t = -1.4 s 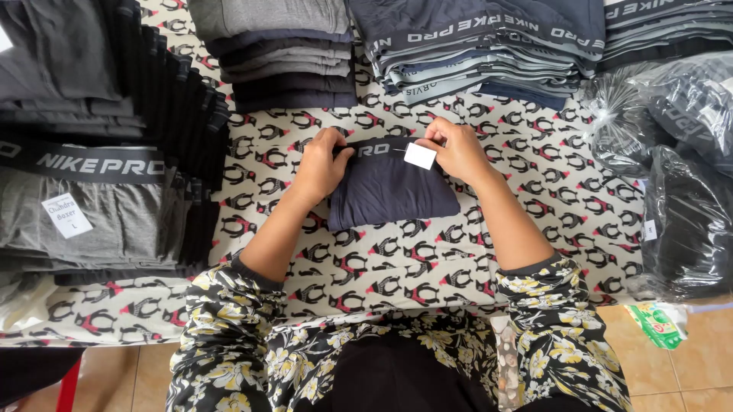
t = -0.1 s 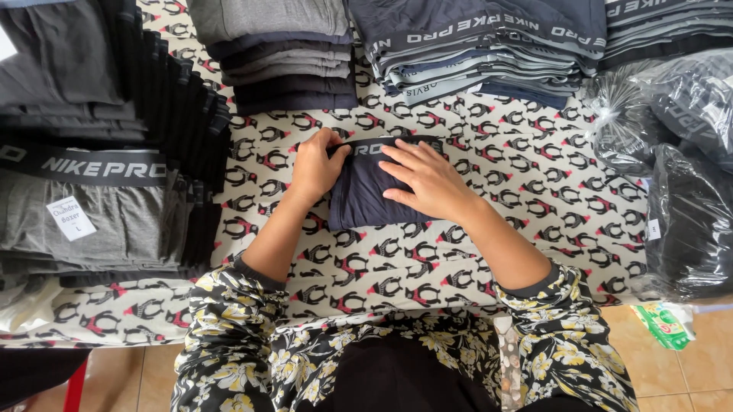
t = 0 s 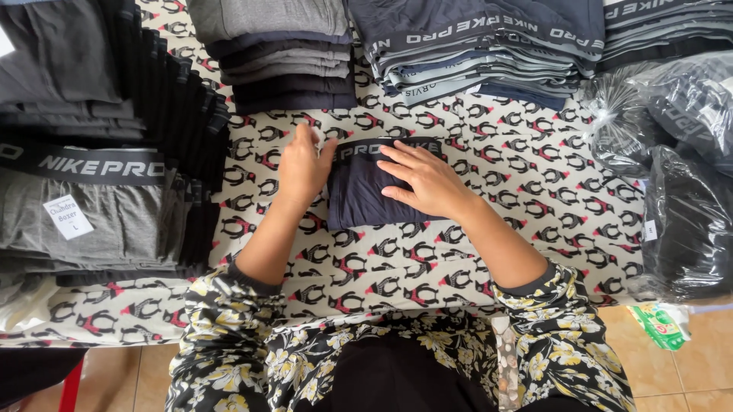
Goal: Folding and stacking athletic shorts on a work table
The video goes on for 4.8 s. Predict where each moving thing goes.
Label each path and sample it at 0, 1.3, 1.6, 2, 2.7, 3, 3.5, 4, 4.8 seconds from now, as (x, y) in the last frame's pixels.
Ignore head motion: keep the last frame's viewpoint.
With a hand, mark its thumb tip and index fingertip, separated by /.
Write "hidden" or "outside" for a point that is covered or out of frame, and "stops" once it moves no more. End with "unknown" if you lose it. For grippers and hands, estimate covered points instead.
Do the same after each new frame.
left hand: (337, 143)/(318, 143) (366, 146)/(359, 142) (369, 145)/(359, 143) (368, 138)/(356, 139) (369, 138)/(354, 136) (389, 158)/(384, 149) (398, 188)/(389, 152) (379, 168)/(375, 149) (361, 151)/(353, 136)
right hand: (383, 191)/(379, 166) (420, 145)/(416, 128) (423, 143)/(428, 135) (427, 130)/(437, 126) (436, 132)/(441, 124) (428, 139)/(431, 131) (414, 139)/(420, 137) (392, 179)/(390, 179) (408, 154)/(406, 128)

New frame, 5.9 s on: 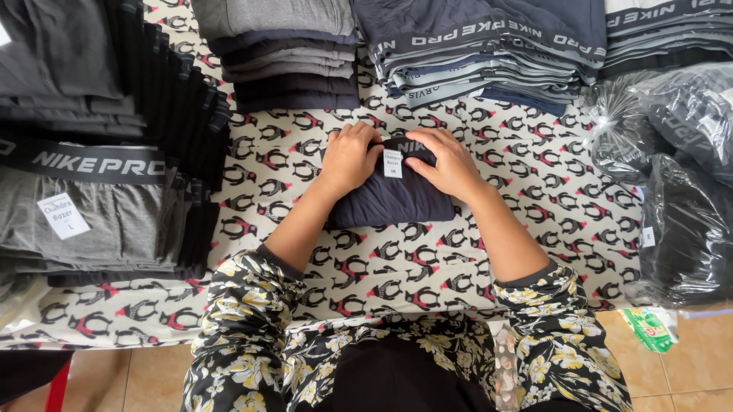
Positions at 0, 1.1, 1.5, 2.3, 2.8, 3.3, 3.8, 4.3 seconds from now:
left hand: (381, 149)/(377, 143) (381, 140)/(373, 135) (379, 143)/(366, 136) (331, 130)/(319, 145) (368, 156)/(359, 134) (384, 179)/(369, 142) (370, 187)/(362, 148) (342, 226)/(338, 216)
right hand: (408, 160)/(407, 134) (435, 139)/(431, 125) (391, 171)/(398, 141) (388, 192)/(400, 144) (387, 197)/(400, 143) (395, 194)/(404, 138) (406, 187)/(411, 139) (422, 224)/(420, 207)

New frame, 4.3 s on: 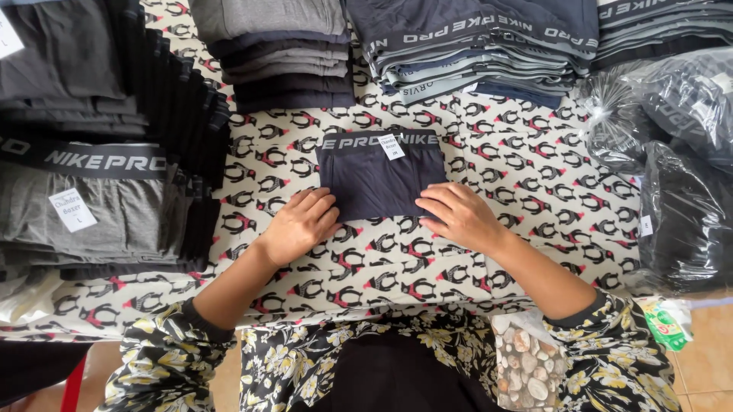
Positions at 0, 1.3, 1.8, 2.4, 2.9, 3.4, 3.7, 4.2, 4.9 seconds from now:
left hand: (339, 222)/(335, 212) (320, 214)/(311, 220) (366, 195)/(355, 162) (371, 191)/(356, 156) (338, 164)/(335, 147) (332, 163)/(313, 158) (330, 163)/(318, 167) (326, 169)/(321, 170) (319, 158)/(317, 155)
right hand: (418, 219)/(417, 203) (450, 210)/(447, 195) (406, 199)/(413, 163) (411, 182)/(416, 148) (418, 167)/(418, 140) (431, 149)/(442, 145) (431, 154)/(442, 151) (439, 148)/(449, 132) (437, 152)/(432, 147)

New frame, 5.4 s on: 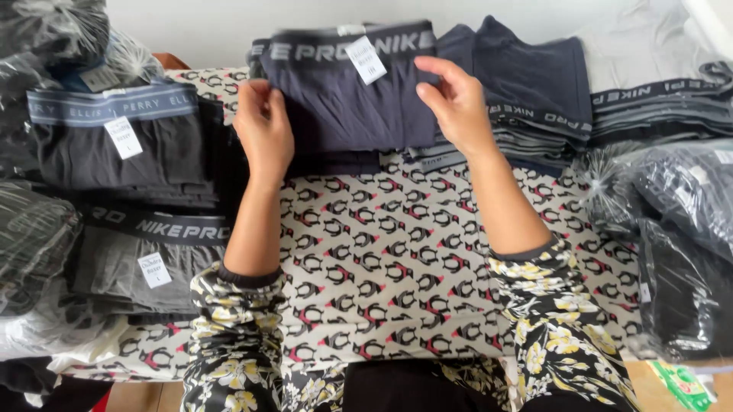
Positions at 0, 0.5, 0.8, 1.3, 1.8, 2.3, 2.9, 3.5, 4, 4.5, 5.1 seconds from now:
navy Nike Pro shorts with white tag: (349, 89) (314, 54) (312, 64) (313, 72) (305, 76) (304, 73) (301, 67) (315, 75) stops
navy Nike Pro shorts: (504, 78) (504, 78) (504, 78) (504, 78) (504, 78) (504, 78) (504, 78) (476, 72) (475, 68) (476, 101) (457, 143)
left hand: (272, 93)/(271, 94) (277, 63)/(253, 37) (314, 64)/(297, 52) (316, 76)/(300, 63) (311, 77)/(291, 67) (317, 80)/(288, 61) (323, 88)/(295, 63) (346, 136)/(324, 96) (405, 180)/(394, 150) (428, 172)/(431, 147) (373, 219)/(373, 217)
right hand: (420, 84)/(417, 62) (356, 69)/(362, 46) (332, 69)/(337, 46) (333, 83)/(337, 63) (337, 88)/(355, 88) (341, 85)/(364, 78) (365, 80)/(375, 72) (415, 112)/(416, 106) (420, 110)/(426, 104) (441, 159)/(450, 169) (507, 187)/(494, 170)

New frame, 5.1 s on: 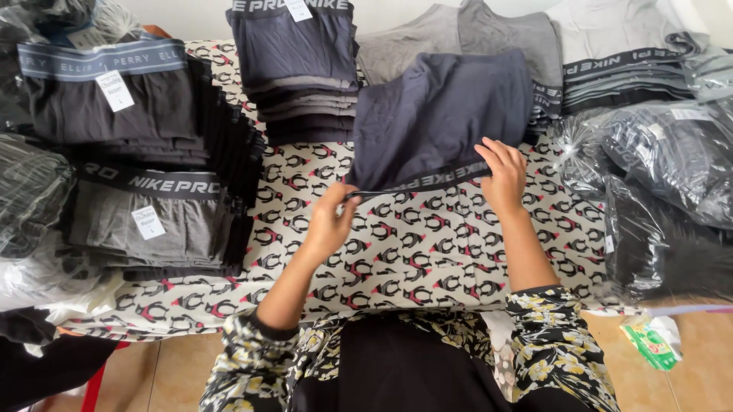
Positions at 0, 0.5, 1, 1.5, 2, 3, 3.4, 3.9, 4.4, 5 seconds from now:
navy Nike Pro shorts: (441, 124) (409, 182) (407, 211) (407, 216) (407, 220) (397, 218) (392, 211) (393, 206) stops
left hand: (358, 197)/(358, 195) (315, 246)/(317, 246) (316, 290)/(319, 289) (284, 207)/(290, 203) (328, 193)/(329, 197) (346, 174)/(331, 164) (336, 151)/(330, 148) (392, 235)/(389, 210) (389, 268)/(405, 250) (395, 274)/(403, 250)
right hand: (490, 166)/(477, 149) (495, 233)/(464, 215) (502, 268)/(467, 248) (495, 206)/(493, 198) (501, 175)/(506, 175) (419, 149)/(418, 141) (413, 138)/(417, 131) (415, 188)/(409, 168) (479, 236)/(500, 231) (500, 233)/(504, 227)

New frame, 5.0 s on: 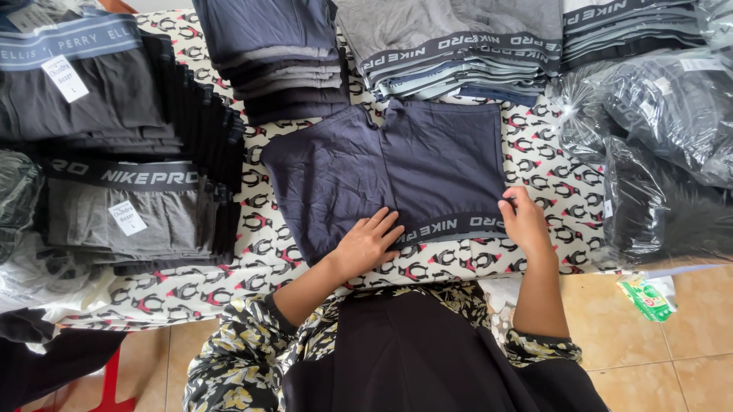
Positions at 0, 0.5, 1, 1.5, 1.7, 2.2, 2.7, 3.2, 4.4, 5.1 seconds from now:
left hand: (396, 253)/(402, 227) (391, 240)/(395, 232) (389, 235)/(395, 230) (394, 236)/(396, 232) (395, 233)/(397, 228) (396, 238)/(396, 236) (407, 274)/(397, 249) (365, 189)/(345, 162) (278, 147)/(249, 147) (268, 149)/(258, 143)
right hand: (503, 204)/(507, 198) (497, 210)/(493, 194) (498, 207)/(498, 192) (497, 206)/(499, 191) (496, 204)/(499, 191) (498, 206)/(500, 192) (499, 220)/(499, 205) (504, 133)/(507, 132) (403, 149)/(414, 125) (403, 149)/(413, 125)

